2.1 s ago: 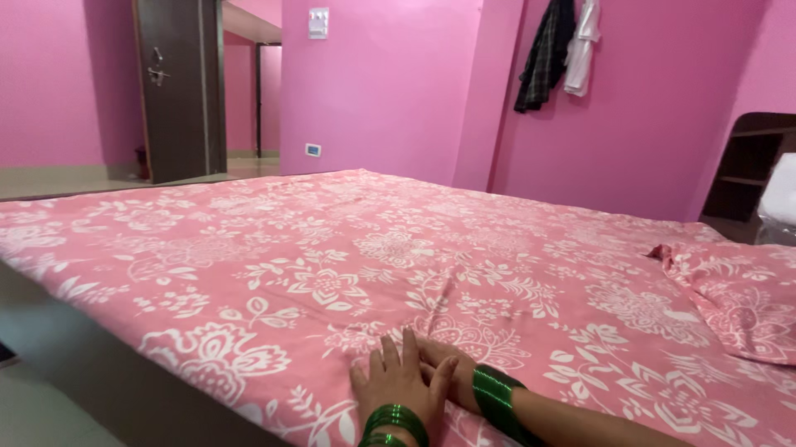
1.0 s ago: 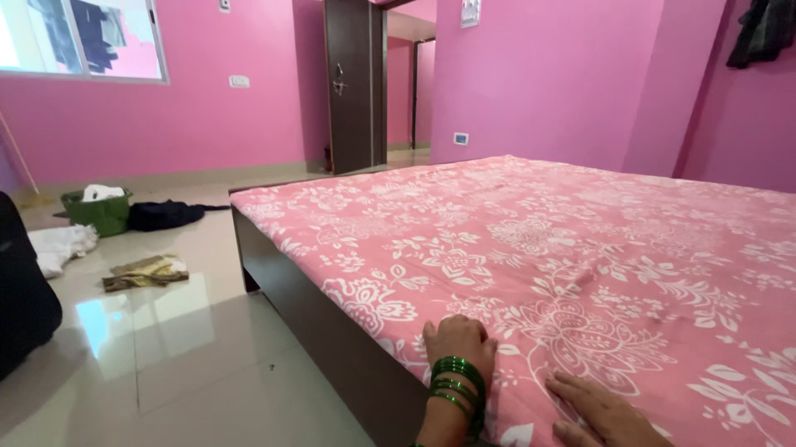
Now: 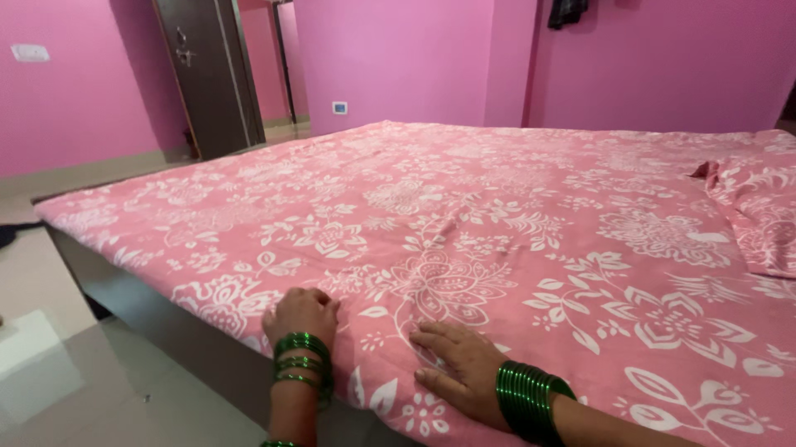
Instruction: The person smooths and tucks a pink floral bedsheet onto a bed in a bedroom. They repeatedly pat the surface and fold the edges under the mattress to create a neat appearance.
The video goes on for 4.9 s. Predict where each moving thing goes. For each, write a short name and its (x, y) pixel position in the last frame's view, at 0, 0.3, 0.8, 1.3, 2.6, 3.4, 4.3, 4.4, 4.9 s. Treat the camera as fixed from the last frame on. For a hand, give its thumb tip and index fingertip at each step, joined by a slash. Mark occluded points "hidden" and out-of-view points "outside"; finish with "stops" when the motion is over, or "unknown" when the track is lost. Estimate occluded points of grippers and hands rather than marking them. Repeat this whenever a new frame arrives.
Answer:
pink floral bedsheet: (404, 196) (404, 196) (404, 196) (404, 196) (404, 196) (404, 196) (413, 207) (411, 204) (419, 214)
left hand: (336, 304)/(325, 304) (325, 312)/(308, 308) (328, 308)/(313, 308) (327, 315)/(314, 311) (371, 317)/(362, 316) (376, 322)/(369, 320) (364, 323)/(354, 319) (365, 322)/(353, 319) (353, 289)/(345, 299)
right hand: (425, 374)/(419, 335) (430, 375)/(422, 335) (429, 378)/(419, 334) (431, 377)/(420, 336) (421, 382)/(415, 341) (420, 386)/(414, 343) (443, 303)/(456, 276) (442, 299)/(461, 276) (369, 384)/(365, 338)

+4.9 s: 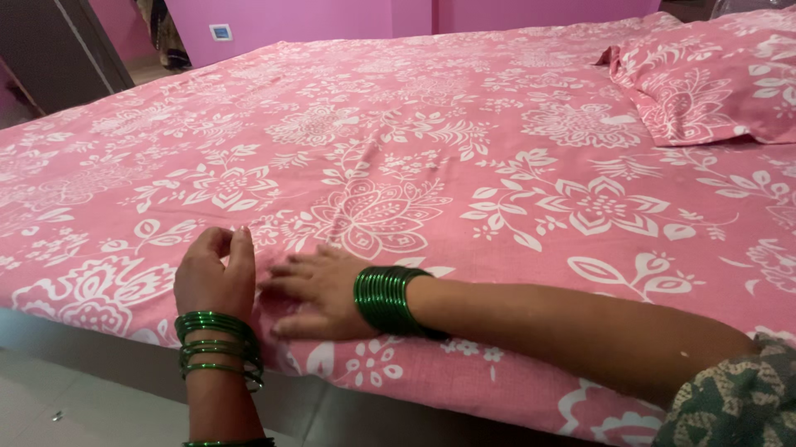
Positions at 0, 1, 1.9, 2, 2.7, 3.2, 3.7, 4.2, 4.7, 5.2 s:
pink floral bedsheet: (315, 125) (290, 132) (290, 132) (290, 132) (323, 112) (335, 128) (320, 124) (323, 134) (313, 129) (332, 133)
left hand: (241, 226)/(236, 241) (275, 253)/(262, 246) (294, 254)/(282, 252) (296, 255)/(283, 254) (330, 288)/(315, 267) (323, 275)/(298, 274) (297, 255)/(279, 258) (255, 243)/(245, 240) (246, 237)/(238, 233) (225, 246)/(208, 243)
right hand: (283, 330)/(271, 279) (293, 276)/(302, 240) (296, 282)/(299, 254) (297, 280)/(300, 254) (356, 290)/(348, 278) (406, 218)/(400, 195) (404, 232)/(395, 213) (381, 207)/(388, 177) (277, 263)/(289, 235) (326, 207)/(332, 209)

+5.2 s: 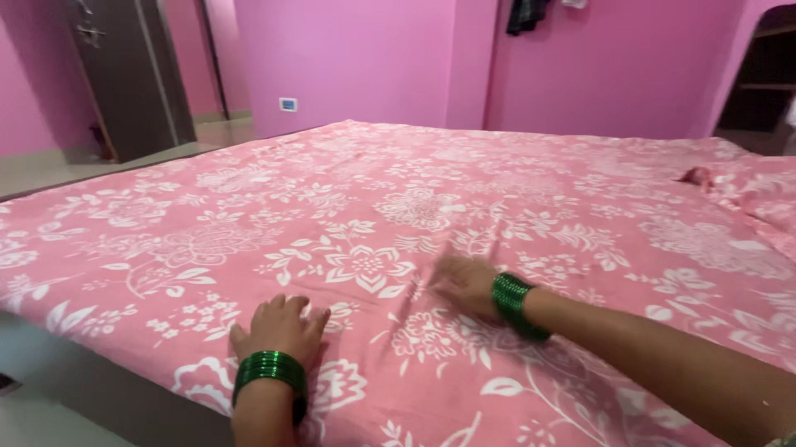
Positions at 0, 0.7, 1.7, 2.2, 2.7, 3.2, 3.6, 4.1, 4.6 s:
left hand: (327, 316)/(305, 309) (315, 319)/(294, 311) (315, 295)/(294, 285) (451, 268)/(442, 241) (295, 262)/(266, 256) (192, 295)/(149, 294) (310, 313)/(285, 292) (314, 311)/(287, 290) (295, 293)/(255, 273)
right hand: (434, 287)/(432, 289) (362, 323)/(333, 308) (369, 414)/(336, 383) (463, 309)/(470, 281) (463, 309)/(467, 283) (466, 305)/(471, 276) (356, 415)/(341, 379) (498, 255)/(519, 236) (295, 384)/(278, 350)

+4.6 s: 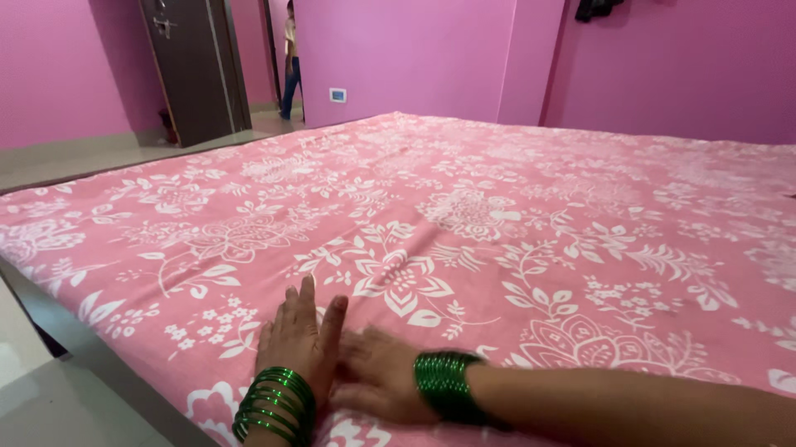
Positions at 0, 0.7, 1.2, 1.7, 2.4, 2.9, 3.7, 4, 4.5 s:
pink floral bedsheet: (470, 214) (474, 210) (451, 225) (457, 232) (482, 238) (472, 247) (461, 242) (462, 239) (471, 236)
left hand: (343, 302)/(304, 276) (346, 304)/(303, 266) (330, 315)/(276, 267) (302, 331)/(245, 242) (482, 396)/(446, 331) (462, 424)/(431, 370) outside outside (465, 394)/(416, 307)
right hand: (338, 402)/(322, 361) (536, 251)/(561, 248) (253, 335)/(251, 303) outside outside outside/(535, 415) outside outside (499, 407)/(499, 346)

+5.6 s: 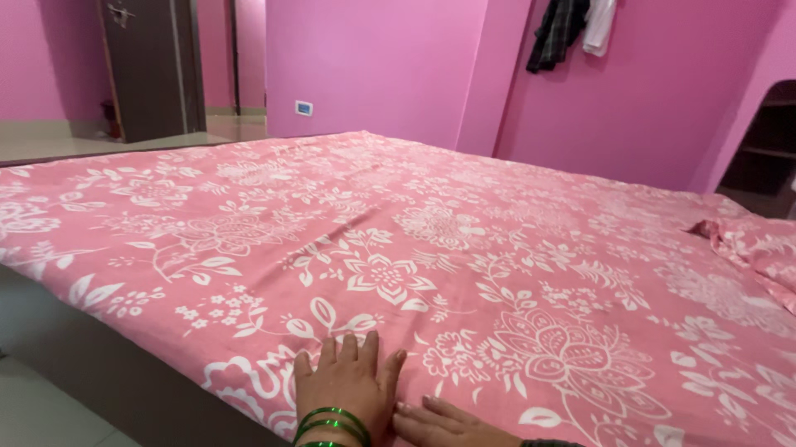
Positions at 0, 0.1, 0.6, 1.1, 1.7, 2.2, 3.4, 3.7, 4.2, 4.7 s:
pink floral bedsheet: (439, 227) (440, 221) (439, 222) (438, 233) (513, 228) (545, 238) (674, 410) (637, 379) (671, 309) (554, 273)
left hand: (399, 355)/(368, 330) (400, 356)/(369, 327) (401, 363)/(365, 330) outside/(560, 389) outside/(527, 426) outside/(576, 418) outside outside outside outside
right hand: outside/(385, 420) (433, 434)/(407, 412) outside/(493, 384) outside/(589, 415) outside outside outside outside outside outside

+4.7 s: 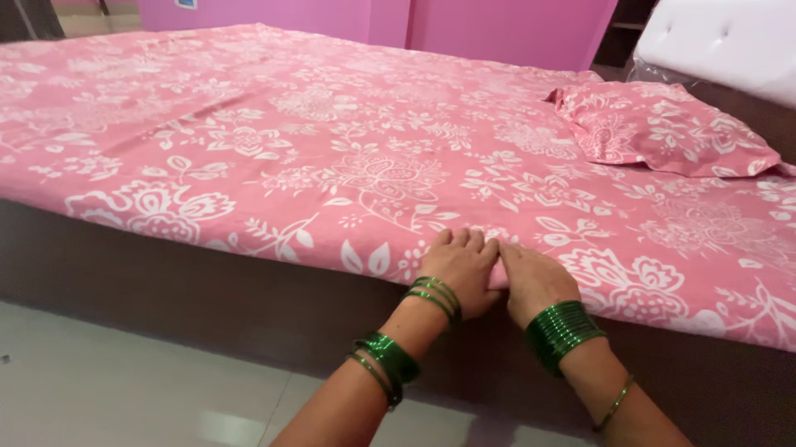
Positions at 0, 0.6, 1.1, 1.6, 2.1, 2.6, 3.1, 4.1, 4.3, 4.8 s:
left hand: (496, 290)/(489, 242) (460, 279)/(469, 242) (447, 270)/(452, 242) (428, 259)/(443, 243) (438, 275)/(450, 238) (408, 301)/(419, 214) (402, 276)/(413, 229) (411, 298)/(407, 225) (436, 295)/(441, 224) (460, 293)/(451, 240)
right hand: (517, 281)/(503, 245) (495, 283)/(485, 238) (472, 275)/(465, 236) (467, 270)/(460, 236) (477, 276)/(463, 245) (453, 292)/(449, 238) (434, 282)/(424, 246) (456, 296)/(443, 250) (457, 303)/(448, 254) (467, 282)/(456, 253)

